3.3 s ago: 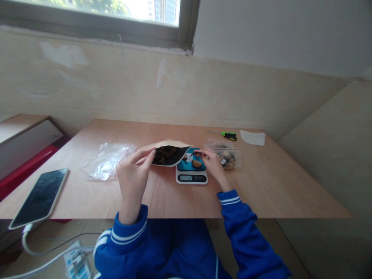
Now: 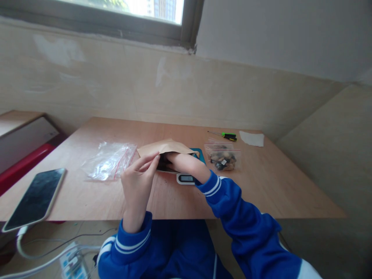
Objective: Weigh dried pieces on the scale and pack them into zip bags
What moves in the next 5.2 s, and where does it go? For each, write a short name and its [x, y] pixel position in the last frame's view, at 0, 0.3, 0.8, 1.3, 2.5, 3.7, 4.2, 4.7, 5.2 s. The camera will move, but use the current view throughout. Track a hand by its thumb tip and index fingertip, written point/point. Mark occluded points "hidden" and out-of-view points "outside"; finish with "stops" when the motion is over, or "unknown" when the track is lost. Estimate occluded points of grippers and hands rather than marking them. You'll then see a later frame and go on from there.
brown paper pouch with red label: [164, 153] [162, 153] [163, 154] [164, 155] [160, 153] [152, 136] stops
handful of dark dried pieces: hidden [165, 163] [191, 163] [189, 164] hidden [194, 162] stops
handful of brown dried pieces: hidden hidden hidden hidden [163, 162] [183, 156] stops
left hand: [158, 158]/[160, 156] [155, 157]/[155, 155] [146, 153]/[145, 150] [149, 154]/[149, 151] [154, 157]/[154, 154] [130, 115]/[132, 122] [126, 139]/[121, 130] [126, 168]/[124, 165] [128, 171]/[126, 167]

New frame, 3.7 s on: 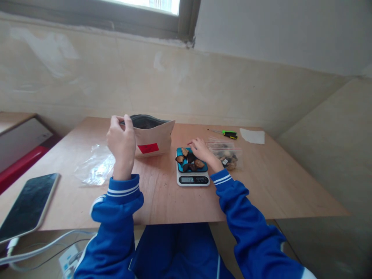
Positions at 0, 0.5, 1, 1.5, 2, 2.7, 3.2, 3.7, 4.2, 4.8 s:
clear zip bag: [96, 165] [96, 165] [96, 165] [96, 165] [96, 165] [96, 165] [96, 165] [96, 165] [109, 168] [121, 159]
tan dried slice: hidden [198, 154] [198, 154] [198, 154] [198, 154] [198, 153] [220, 163] [224, 164] [201, 170] [154, 191]
left hand: [125, 116]/[128, 122] [122, 141]/[116, 132] [124, 171]/[122, 167] [126, 174]/[124, 169] [124, 175]/[125, 173] [121, 176]/[125, 173] [121, 177]/[124, 174] [118, 176]/[119, 172] [118, 177]/[118, 175] [124, 171]/[117, 167]
right hand: [192, 144]/[188, 145] [215, 162]/[208, 163] [219, 169]/[212, 169] [195, 172]/[192, 165] [178, 163]/[176, 157] [199, 153]/[197, 151] [219, 164]/[222, 159] [223, 168]/[226, 162] [202, 174]/[200, 168] [157, 194]/[152, 193]

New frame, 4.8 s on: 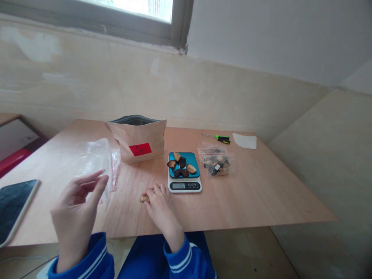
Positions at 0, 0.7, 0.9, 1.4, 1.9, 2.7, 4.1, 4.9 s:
clear zip bag: [95, 168] [167, 175] [165, 179] [169, 186] [172, 188] [172, 189] [165, 190] [165, 190]
tan dried slice: [144, 198] [149, 205] stops
handful of dark dried pieces: [184, 172] [184, 172] [184, 172] [188, 171] [193, 169] [196, 160] [163, 206] [164, 202]
handful of brown dried pieces: [176, 161] [176, 161] [176, 161] [176, 161] [176, 161] [176, 161] [185, 162] [166, 190]
left hand: [109, 178]/[101, 173] [146, 178]/[146, 175] [149, 179]/[149, 176] [161, 175]/[160, 182] [160, 169]/[155, 177] [163, 167]/[159, 174] [151, 170]/[149, 179] [148, 171]/[147, 179]
right hand: [146, 201]/[141, 200] [187, 175]/[188, 183] [188, 175]/[182, 180] [186, 173]/[184, 169] [189, 169]/[189, 165] [194, 161]/[199, 155] [183, 164]/[180, 156] [169, 168]/[168, 159]

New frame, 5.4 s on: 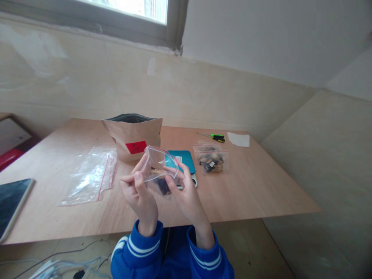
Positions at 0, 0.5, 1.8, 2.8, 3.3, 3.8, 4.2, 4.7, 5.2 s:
clear zip bag: [162, 174] [172, 183] [190, 204] [187, 207] [181, 200] [179, 202] [173, 202] [174, 202] [175, 204]
handful of dark dried pieces: [163, 186] [177, 188] [184, 199] [180, 204] [180, 198] [178, 200] [175, 200] [177, 205] [180, 209]
handful of brown dried pieces: [157, 181] [161, 183] [169, 193] [168, 195] [168, 196] [164, 198] [157, 198] [158, 201] [158, 203]
left hand: [137, 171]/[136, 180] [148, 166]/[146, 164] [168, 181]/[170, 180] [172, 185]/[175, 183] [165, 182]/[166, 181] [164, 183]/[166, 183] [156, 180]/[158, 180] [150, 174]/[153, 185] [139, 171]/[144, 180]
right hand: [166, 177]/[173, 159] [190, 169]/[185, 168] [179, 181]/[177, 180] [182, 180]/[176, 189] [182, 177]/[175, 183] [180, 179]/[175, 187] [183, 180]/[175, 186] [186, 181]/[180, 184] [196, 179]/[185, 177]

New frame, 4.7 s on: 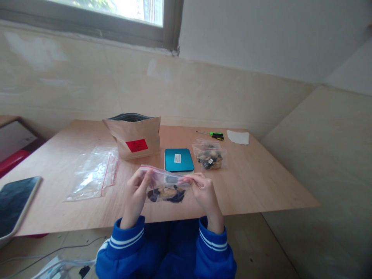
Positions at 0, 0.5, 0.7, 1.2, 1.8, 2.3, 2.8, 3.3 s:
brown paper pouch with red label: [134, 136] [134, 136] [134, 136] [134, 136] [134, 136] [134, 136] [134, 136] [137, 144]
clear zip bag: [166, 186] [166, 186] [166, 180] [216, 167] [212, 168] stops
tan dried slice: [141, 191] [141, 191] [141, 191] [141, 191] [141, 191] [166, 158] [175, 159] [175, 159]
handful of dark dried pieces: [173, 195] [174, 197] [175, 188] [223, 173] stops
handful of brown dried pieces: [157, 194] [157, 195] [160, 190] [213, 171] [212, 173] [212, 173] [212, 173] hidden
left hand: [150, 170]/[153, 180] [139, 167]/[144, 176] [141, 165]/[152, 167] [131, 166]/[137, 168] [119, 167]/[126, 169] [109, 168]/[116, 170] [126, 148]/[125, 136] [134, 146]/[137, 144]
right hand: [184, 177]/[179, 180] [193, 174]/[183, 173] [181, 182]/[182, 176] [226, 161]/[227, 164] [144, 195]/[142, 190] [171, 160]/[166, 159] [187, 154]/[181, 152] [190, 152]/[177, 152]

